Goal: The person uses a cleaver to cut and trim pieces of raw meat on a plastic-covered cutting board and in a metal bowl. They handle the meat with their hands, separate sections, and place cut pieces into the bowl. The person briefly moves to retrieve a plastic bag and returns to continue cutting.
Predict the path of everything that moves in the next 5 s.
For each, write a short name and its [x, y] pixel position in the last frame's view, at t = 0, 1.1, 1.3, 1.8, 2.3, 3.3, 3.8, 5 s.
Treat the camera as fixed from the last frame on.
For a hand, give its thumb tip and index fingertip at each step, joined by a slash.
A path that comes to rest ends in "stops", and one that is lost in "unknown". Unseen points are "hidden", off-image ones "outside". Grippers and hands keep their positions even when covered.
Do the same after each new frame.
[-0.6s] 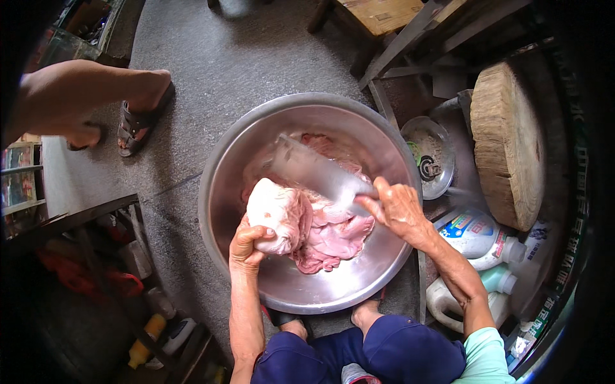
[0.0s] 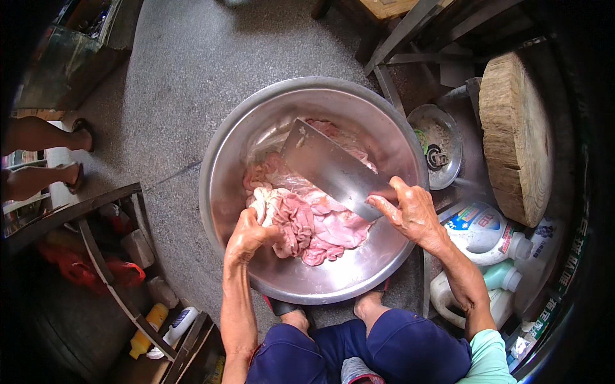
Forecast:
steel cleaver: [332, 171] [318, 199] [327, 183] [325, 170] [313, 191] [327, 175] [341, 173] [352, 168]
pale pink piece of raw tripe: [282, 219] [265, 212] [270, 210] [274, 212] [266, 200] [275, 195] [280, 190] [278, 189]
left hand: [280, 232]/[273, 219] [238, 210]/[256, 186] [240, 214]/[253, 194] [246, 216]/[264, 193] [273, 212]/[275, 197] [267, 213]/[268, 183] [259, 190]/[266, 188] [269, 212]/[273, 188]
right hand: [373, 201]/[393, 197] [354, 226]/[366, 215] [360, 225]/[364, 210] [359, 205]/[370, 193] [354, 222]/[366, 208] [363, 205]/[377, 198] [368, 201]/[385, 200] [378, 196]/[393, 197]

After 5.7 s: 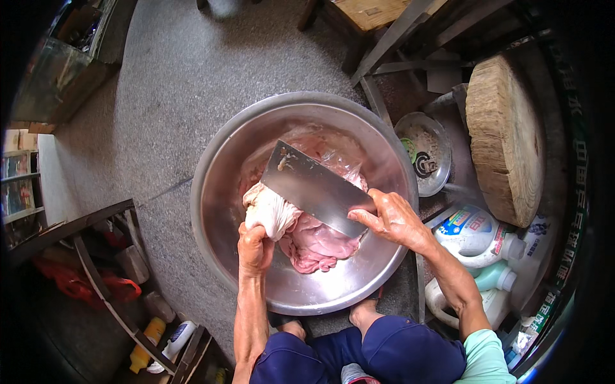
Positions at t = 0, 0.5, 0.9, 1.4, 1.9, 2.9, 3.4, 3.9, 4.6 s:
steel cleaver: [315, 189] [326, 176] [314, 192] [329, 185] [347, 162] [304, 198] [323, 169] [300, 204] [337, 166]
pale pink piece of raw tripe: [271, 210] [272, 209] [267, 214] [278, 210] [268, 201] [273, 235] [278, 222] [276, 238] [272, 214]
left hand: [267, 229]/[271, 210] [258, 231]/[262, 201] [248, 224]/[256, 199] [255, 204]/[269, 194] [255, 212]/[255, 203] [263, 204]/[272, 197] [258, 201]/[281, 192] [278, 222]/[278, 218] [274, 229]/[278, 215]
right hand: [353, 216]/[364, 202] [357, 208]/[371, 201] [350, 217]/[362, 208] [357, 206]/[375, 205] [383, 195]/[400, 192] [353, 231]/[362, 214] [359, 198]/[378, 192] [347, 229]/[361, 214] [367, 194]/[385, 193]

